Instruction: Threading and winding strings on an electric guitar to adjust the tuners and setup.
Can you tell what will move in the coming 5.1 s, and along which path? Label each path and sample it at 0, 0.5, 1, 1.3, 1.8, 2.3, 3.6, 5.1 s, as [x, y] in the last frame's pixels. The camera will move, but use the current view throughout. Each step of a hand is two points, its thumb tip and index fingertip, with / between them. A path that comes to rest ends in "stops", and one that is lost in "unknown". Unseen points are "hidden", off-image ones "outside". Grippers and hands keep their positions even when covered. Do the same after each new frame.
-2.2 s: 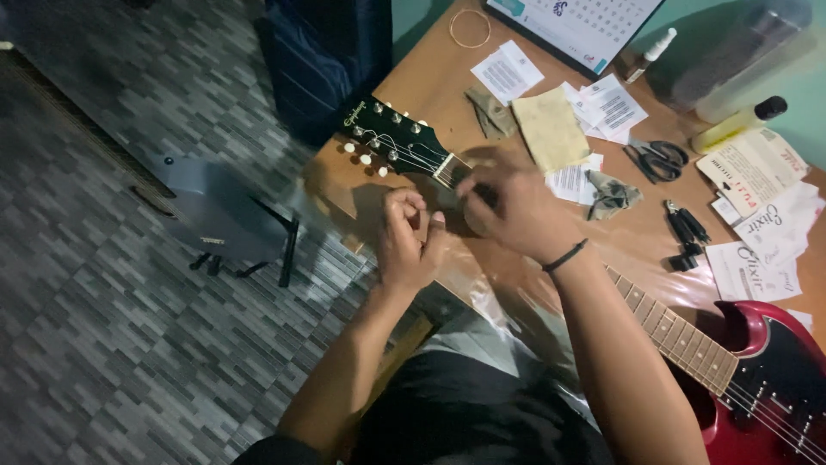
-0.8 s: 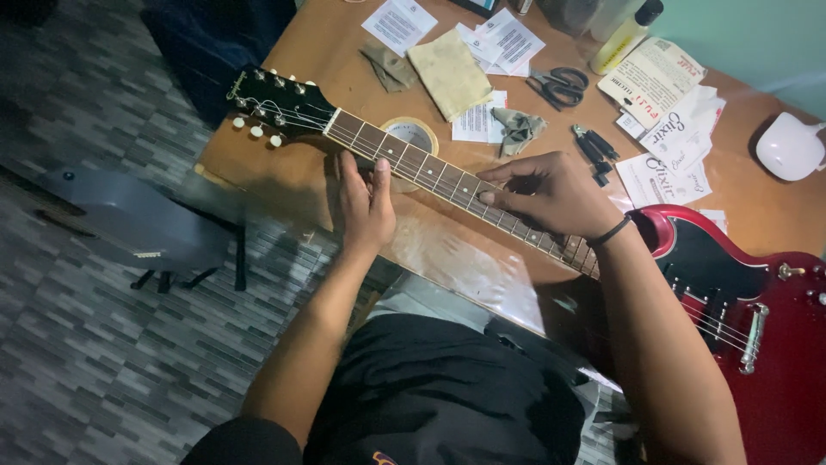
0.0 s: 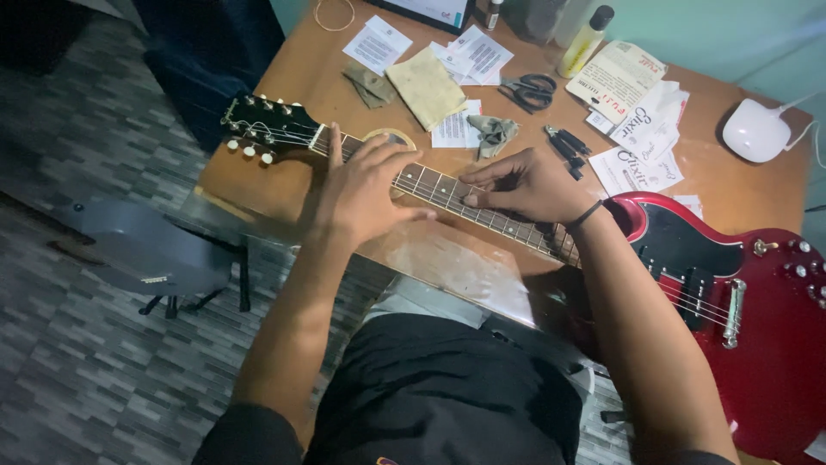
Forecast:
left hand: [435, 218]/[419, 153] [430, 208]/[411, 159] [430, 208]/[409, 159] [429, 207]/[409, 159] [430, 206]/[422, 143] [479, 236]/[471, 165] [640, 294]/[637, 222] [499, 255]/[503, 203]
right hand: [462, 204]/[455, 179] [478, 194]/[468, 181] [477, 195]/[468, 181] [480, 198]/[472, 172] [496, 187]/[480, 163] [588, 234]/[582, 233] [716, 265]/[714, 251] [537, 262]/[555, 213]

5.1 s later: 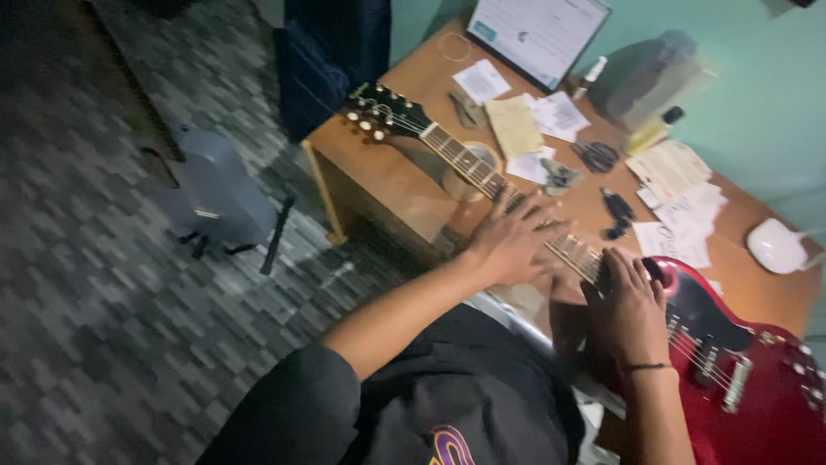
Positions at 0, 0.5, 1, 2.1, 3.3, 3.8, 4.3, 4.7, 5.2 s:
red electric guitar: [632, 291] [632, 291] [647, 299] outside outside outside outside [702, 290] [653, 266]
left hand: [558, 268]/[573, 226] [486, 230]/[490, 168] [543, 196]/[539, 205] outside unknown
right hand: [582, 289]/[607, 252] [534, 240]/[549, 214] [600, 293]/[616, 248] [783, 348]/outside outside outside outside [641, 284]/[624, 204] [581, 248]/[575, 188]

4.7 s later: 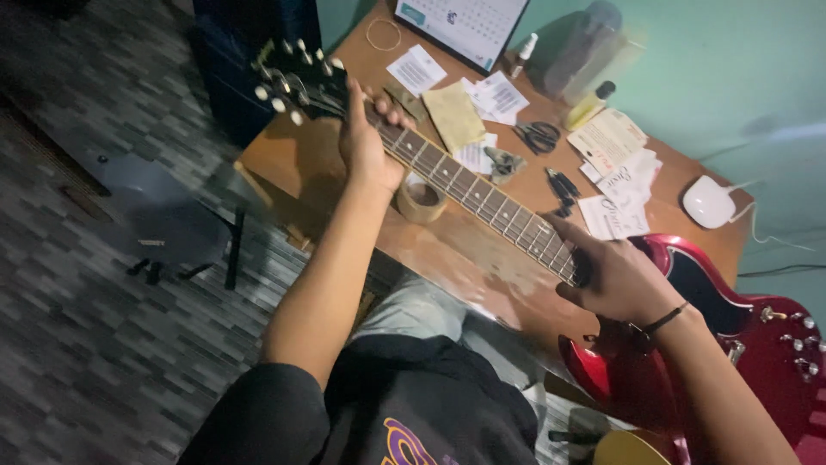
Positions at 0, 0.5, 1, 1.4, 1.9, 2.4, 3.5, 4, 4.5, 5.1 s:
red electric guitar: [619, 291] [564, 216] [571, 240] [589, 245] [590, 235] [614, 269] [660, 282] [636, 291] [636, 280] [647, 297]
roll of masking tape: [421, 196] [421, 196] [421, 196] [416, 186] [407, 154] [414, 155] [423, 160] stops
left hand: [354, 82]/[369, 100] [361, 104]/[373, 120] [385, 117]/[377, 120] [433, 213]/[401, 154] [426, 183]/[386, 131] [430, 186]/[392, 136] [424, 176]/[396, 149] [554, 236]/[553, 237] [546, 217]/[553, 210] [647, 385]/[628, 353]
right hand: [568, 289]/[547, 214] [514, 258]/[505, 196] [526, 266]/[511, 206] [533, 269]/[519, 207] [528, 262]/[518, 201] [546, 274]/[562, 229] [611, 338]/[652, 320] [737, 401]/[723, 402] [723, 378]/[720, 390] [760, 464]/outside

